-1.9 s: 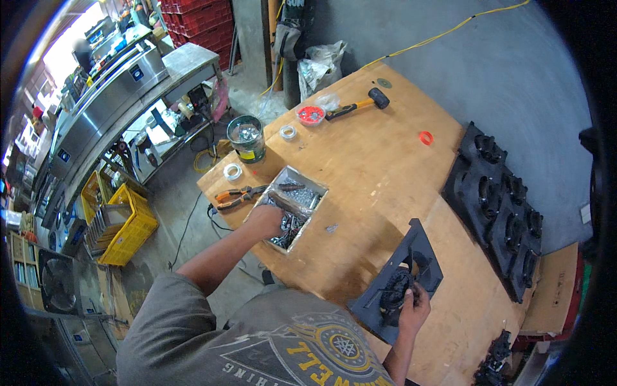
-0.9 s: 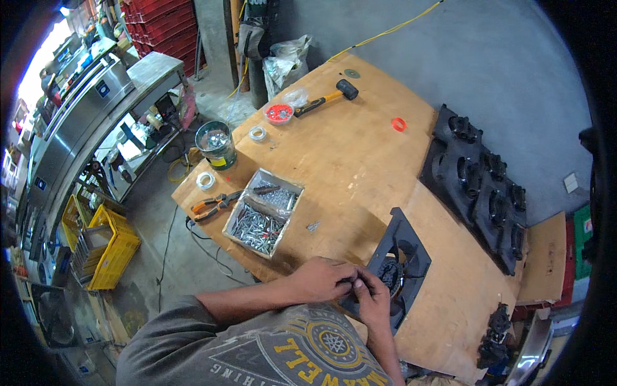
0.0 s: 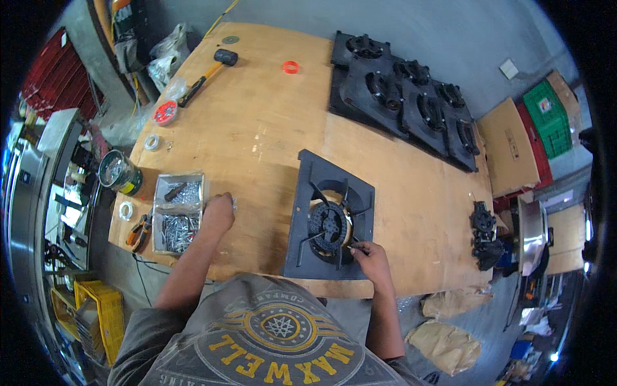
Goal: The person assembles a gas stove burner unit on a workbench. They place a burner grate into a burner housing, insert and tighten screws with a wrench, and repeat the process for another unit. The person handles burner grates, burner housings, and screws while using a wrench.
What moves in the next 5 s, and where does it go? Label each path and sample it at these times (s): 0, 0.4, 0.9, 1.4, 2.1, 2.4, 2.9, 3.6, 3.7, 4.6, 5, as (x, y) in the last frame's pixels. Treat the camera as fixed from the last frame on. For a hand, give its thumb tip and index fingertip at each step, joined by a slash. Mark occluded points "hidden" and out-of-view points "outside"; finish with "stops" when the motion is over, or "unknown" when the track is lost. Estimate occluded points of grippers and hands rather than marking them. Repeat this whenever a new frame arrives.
black square burner housing with grate: (331, 218) (331, 218) (324, 218) (325, 221) (323, 226) (319, 221) (319, 220) (310, 216) (312, 216) (320, 215) (320, 212)
left hand: (226, 209)/(226, 203) (243, 249)/(246, 244) (284, 282)/(279, 284) (297, 267)/(291, 279) (291, 270)/(287, 273) (295, 283)/(292, 281) (312, 281)/(313, 268) (315, 259)/(316, 252) (318, 256)/(319, 248) (335, 253)/(335, 242) (337, 254)/(337, 244)
right hand: (353, 252)/(353, 248) (344, 254)/(343, 249) (340, 254)/(335, 247) (334, 256)/(333, 249) (334, 255)/(329, 246) (337, 252)/(329, 238) (338, 250)/(332, 238) (325, 246)/(322, 244) (329, 245)/(326, 243) (338, 247)/(332, 234) (340, 246)/(334, 235)

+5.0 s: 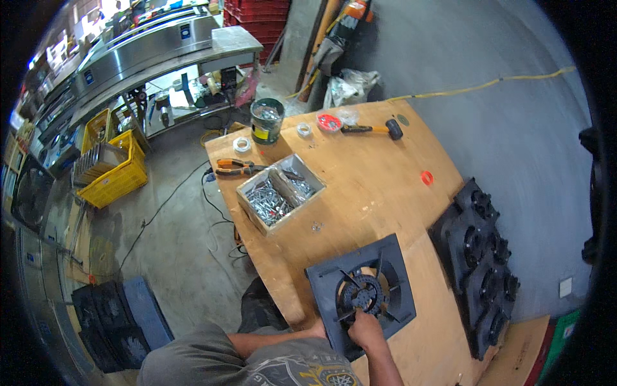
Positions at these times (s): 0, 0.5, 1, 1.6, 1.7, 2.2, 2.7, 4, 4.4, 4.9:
black square burner housing with grate: (361, 292) (363, 283) (364, 275) (362, 270) (360, 269) (362, 269) (362, 272) (358, 293) stops
left hand: (339, 332)/(345, 326) (339, 319)/(345, 313) (330, 299)/(336, 293) (323, 293)/(329, 287) (321, 292)/(327, 286) (324, 294)/(329, 288) (326, 299)/(332, 292) (335, 328)/(342, 325) (334, 329)/(340, 328) (334, 331)/(337, 332)

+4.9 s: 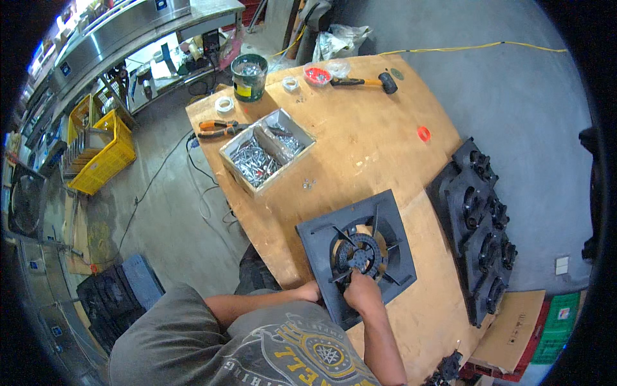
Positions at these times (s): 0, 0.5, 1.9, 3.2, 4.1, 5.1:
black square burner housing with grate: (357, 256) (356, 249) (358, 243) (367, 247) (367, 247) (344, 246)
silver screw: hidden hidden hidden (339, 220) (369, 256) (376, 246)
left hand: (332, 295)/(336, 297) (253, 175)/(254, 170) (264, 170)/(258, 161) (335, 225)/(335, 217) (363, 261)/(369, 251) (373, 247)/(376, 242)
right hand: (354, 288)/(355, 278) (343, 278)/(343, 273) (307, 262)/(320, 257) (339, 246)/(332, 242) (368, 268)/(366, 259) (381, 262)/(376, 257)

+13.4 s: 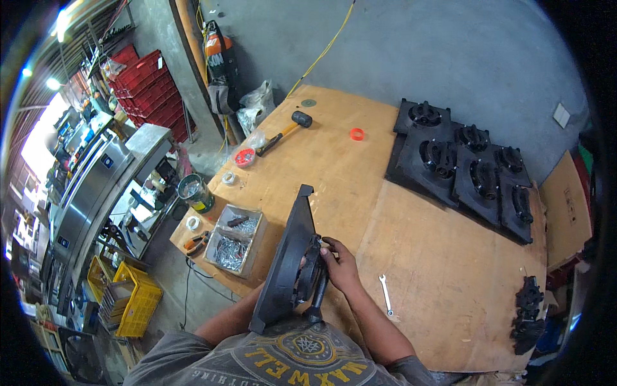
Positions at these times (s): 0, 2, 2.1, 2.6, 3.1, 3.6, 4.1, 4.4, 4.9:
black square burner housing with grate: (287, 261) (292, 260) (291, 258) (292, 259) (293, 260) (273, 251) (279, 240) (275, 232) (280, 237)
round cast-iron burner with pipe: (310, 273) (313, 272) (313, 272) (313, 273) (314, 273) (297, 265) (295, 260) (290, 252) (291, 254)
small silver wrench: (386, 294) (386, 294) (386, 294) (384, 280) (371, 273) (341, 274) (303, 298) (301, 295) (336, 224)
right hand: (322, 250)/(325, 237) (327, 237)/(330, 242) (325, 240)/(329, 243) (379, 281)/(387, 278) (378, 280)/(380, 275) (346, 266)/(351, 262) (314, 290)/(321, 286) (312, 301)/(317, 295) (342, 226)/(345, 230)

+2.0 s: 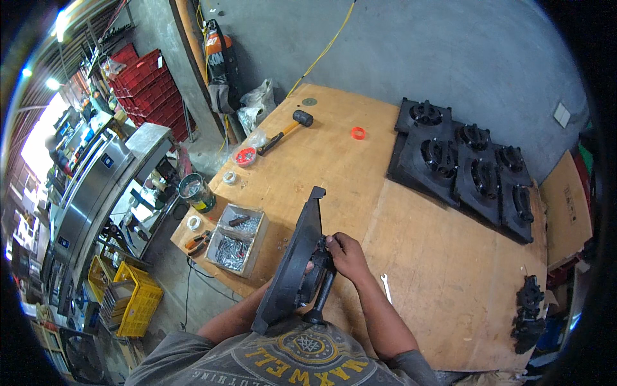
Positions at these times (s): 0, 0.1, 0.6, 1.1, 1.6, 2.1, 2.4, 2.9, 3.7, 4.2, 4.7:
black square burner housing with grate: (294, 262) (293, 261) (294, 262) (296, 262) (275, 254) (281, 243) (277, 235) (282, 239) (280, 246) stops
round cast-iron burner with pipe: (315, 275) (315, 275) (316, 275) (316, 276) (300, 268) (297, 263) (292, 255) (293, 257) (295, 253) stops
small silver wrench: (387, 288) (387, 288) (386, 282) (373, 275) (343, 277) (305, 300) (303, 297) (339, 226) (342, 221) (319, 223) (330, 219)
right hand: (329, 239)/(332, 245) (327, 242)/(331, 246) (381, 282)/(389, 280) (380, 281)/(382, 277) (348, 268)/(353, 264) (316, 293)/(323, 288) (314, 304)/(319, 298) (344, 229)/(347, 232) (362, 210)/(356, 213) (332, 222)/(335, 221) (341, 217)/(341, 218)

